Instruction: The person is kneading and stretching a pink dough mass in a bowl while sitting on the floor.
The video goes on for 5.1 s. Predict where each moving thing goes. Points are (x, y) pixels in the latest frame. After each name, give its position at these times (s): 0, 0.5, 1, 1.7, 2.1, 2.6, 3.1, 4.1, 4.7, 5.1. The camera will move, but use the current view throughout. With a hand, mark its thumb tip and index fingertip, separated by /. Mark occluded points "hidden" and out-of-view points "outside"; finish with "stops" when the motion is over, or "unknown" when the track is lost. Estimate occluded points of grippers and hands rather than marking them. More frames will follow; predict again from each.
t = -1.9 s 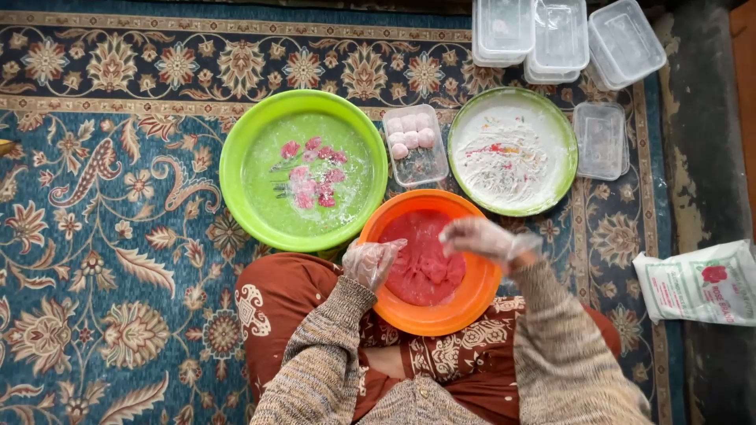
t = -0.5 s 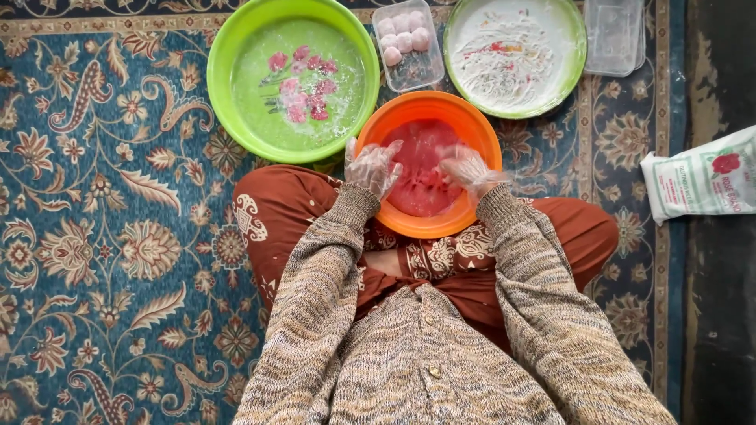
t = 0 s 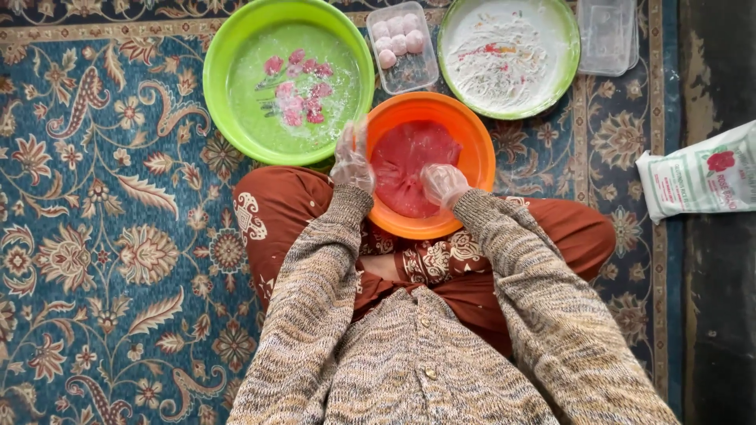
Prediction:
piece of pink dough: hidden (433, 183) (425, 148) (420, 151) (416, 159) (418, 152) (421, 142) (425, 145) (422, 148) (436, 142)
left hand: (368, 155)/(366, 125) (358, 161)/(362, 127) (398, 153)/(386, 122) (418, 151)/(425, 149) (412, 155)/(412, 170) (397, 143)/(396, 175) (398, 131)/(420, 141) (422, 134)/(429, 168) (386, 144)/(399, 176) (390, 141)/(419, 156)
right hand: (429, 181)/(429, 177) (424, 175)/(424, 177) (440, 163)/(426, 133) (435, 140)/(429, 141) (406, 165)/(405, 145) (443, 133)/(431, 140) (446, 114)/(432, 115) (417, 149)/(415, 148) (453, 129)/(446, 138) (474, 113)/(467, 127)

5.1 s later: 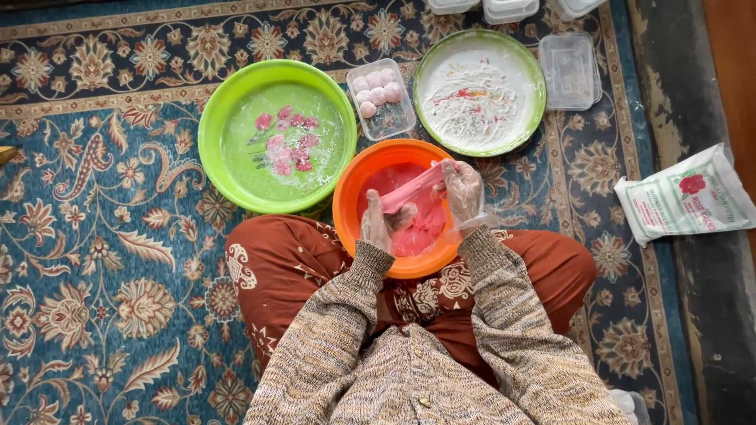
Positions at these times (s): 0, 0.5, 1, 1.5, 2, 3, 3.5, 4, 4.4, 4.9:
piece of pink dough: (413, 188) (392, 187) (399, 195) (405, 200) (410, 195) (391, 206) (402, 198) (417, 198) (405, 192) (388, 197)
left hand: (370, 190)/(400, 201) (403, 193)/(402, 192) (395, 190)/(399, 188) (400, 198)/(397, 222) (378, 195)/(407, 213) (394, 209)/(407, 228) (402, 205)/(405, 237) (415, 222)/(409, 228) (406, 209)/(406, 198) (396, 206)/(395, 196)
right hand: (446, 160)/(441, 172) (384, 212)/(388, 180) (385, 203)/(384, 184) (408, 188)/(407, 190) (433, 169)/(433, 178) (384, 215)/(371, 182) (398, 192)/(392, 200) (421, 177)/(421, 183) (409, 181)/(402, 170) (383, 208)/(391, 174)

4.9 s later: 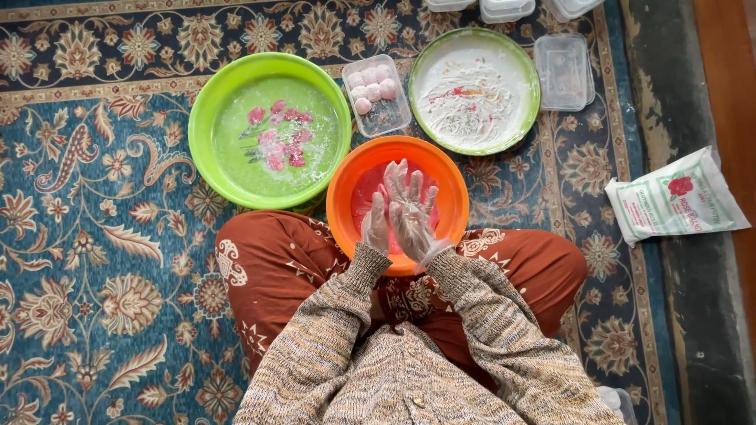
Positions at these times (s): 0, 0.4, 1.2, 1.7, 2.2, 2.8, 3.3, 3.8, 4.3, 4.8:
piece of pink dough: (384, 195) (385, 194) (398, 190) (418, 193) (394, 198) (382, 197) (391, 199) (394, 197) (381, 205) (397, 205)
left hand: (392, 204)/(391, 194) (391, 196)/(389, 206) (395, 202)/(394, 228) (410, 216)/(408, 230) (386, 204)/(396, 199) (389, 202)/(399, 203) (395, 210)/(394, 229) (388, 198)/(395, 203) (383, 187)/(388, 194) (375, 191)/(385, 202)
right hand: (379, 205)/(388, 171) (419, 182)/(395, 166) (394, 192)/(388, 189) (426, 171)/(420, 169) (391, 191)/(389, 177) (390, 200)/(386, 184) (388, 198)/(385, 198) (401, 187)/(398, 188) (394, 201)/(389, 204) (405, 185)/(392, 190)

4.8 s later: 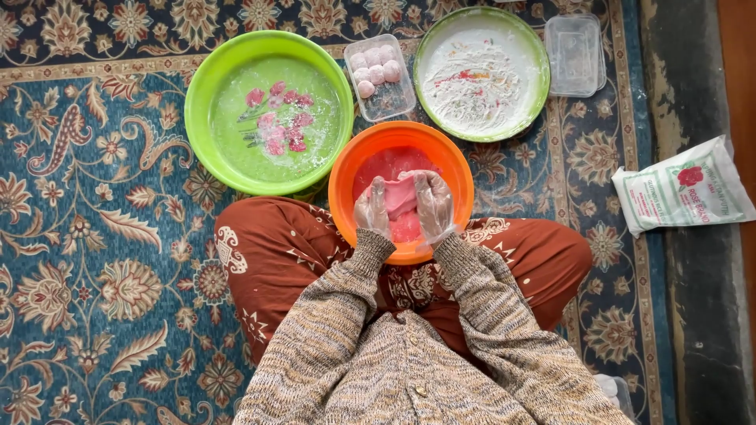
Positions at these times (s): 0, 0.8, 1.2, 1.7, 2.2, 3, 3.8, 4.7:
piece of pink dough: (400, 194) (414, 189) (410, 183) (387, 187) (395, 187) (407, 189) (381, 182) (409, 189)
left hand: (378, 180)/(388, 191) (381, 192)/(388, 197) (382, 187)/(398, 189) (386, 206)/(386, 191) (398, 181)/(406, 197) (367, 193)/(379, 199) (384, 182)/(386, 177) (403, 201)/(404, 181)
right hand: (410, 174)/(396, 178) (449, 151)/(441, 155) (440, 157)/(434, 152) (388, 201)/(386, 153) (395, 186)/(396, 177) (436, 164)/(436, 168) (385, 202)/(381, 188) (425, 172)/(414, 178)

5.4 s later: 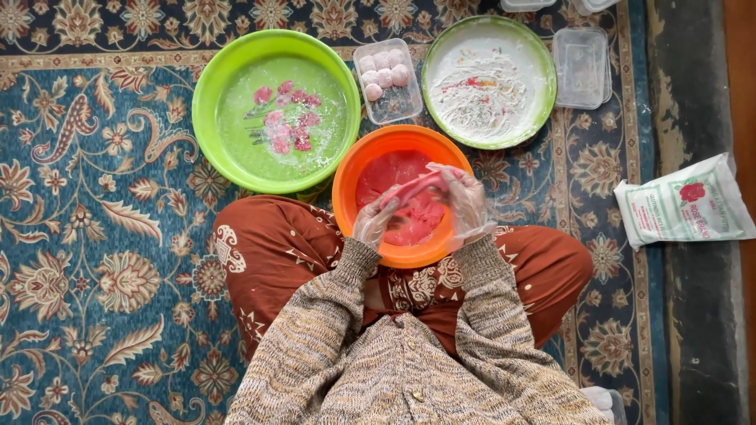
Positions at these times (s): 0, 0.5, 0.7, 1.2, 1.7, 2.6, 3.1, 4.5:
piece of pink dough: (415, 188) (393, 186) (391, 192) (398, 192) (407, 192) (394, 183) (394, 194) (427, 194)
left hand: (399, 200)/(397, 186) (392, 190)/(391, 182) (403, 195)/(404, 182) (394, 195)/(395, 195) (388, 197)/(391, 201) (379, 208)/(380, 186) (387, 186)/(399, 200) (379, 194)/(398, 211)
right hand: (442, 171)/(439, 168) (389, 206)/(384, 180) (427, 180)/(408, 172) (396, 194)/(397, 190) (433, 178)/(428, 176) (384, 213)/(382, 181) (425, 186)/(419, 178) (479, 170)/(466, 165)

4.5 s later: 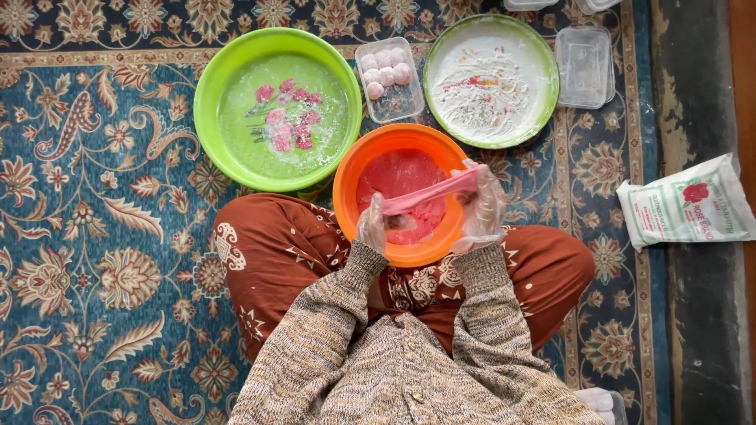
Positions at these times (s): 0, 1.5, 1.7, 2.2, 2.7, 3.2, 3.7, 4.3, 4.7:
piece of pink dough: (428, 192) (424, 197) (425, 199) (422, 188) (400, 190) (405, 195) (411, 195) (412, 191) (405, 184)
left hand: (379, 192)/(398, 209) (415, 211)/(413, 224) (412, 216)/(415, 217) (423, 197)/(423, 196) (409, 195)/(411, 185) (396, 195)/(398, 198) (393, 194)/(397, 211) (369, 193)/(388, 213) (406, 189)/(408, 175)
right hand: (480, 168)/(467, 164) (440, 178)/(439, 181) (448, 174)/(448, 178) (413, 188)/(412, 177) (414, 205)/(396, 176) (389, 196)/(391, 191) (429, 186)/(422, 184) (451, 179)/(443, 176) (412, 198)/(416, 178)

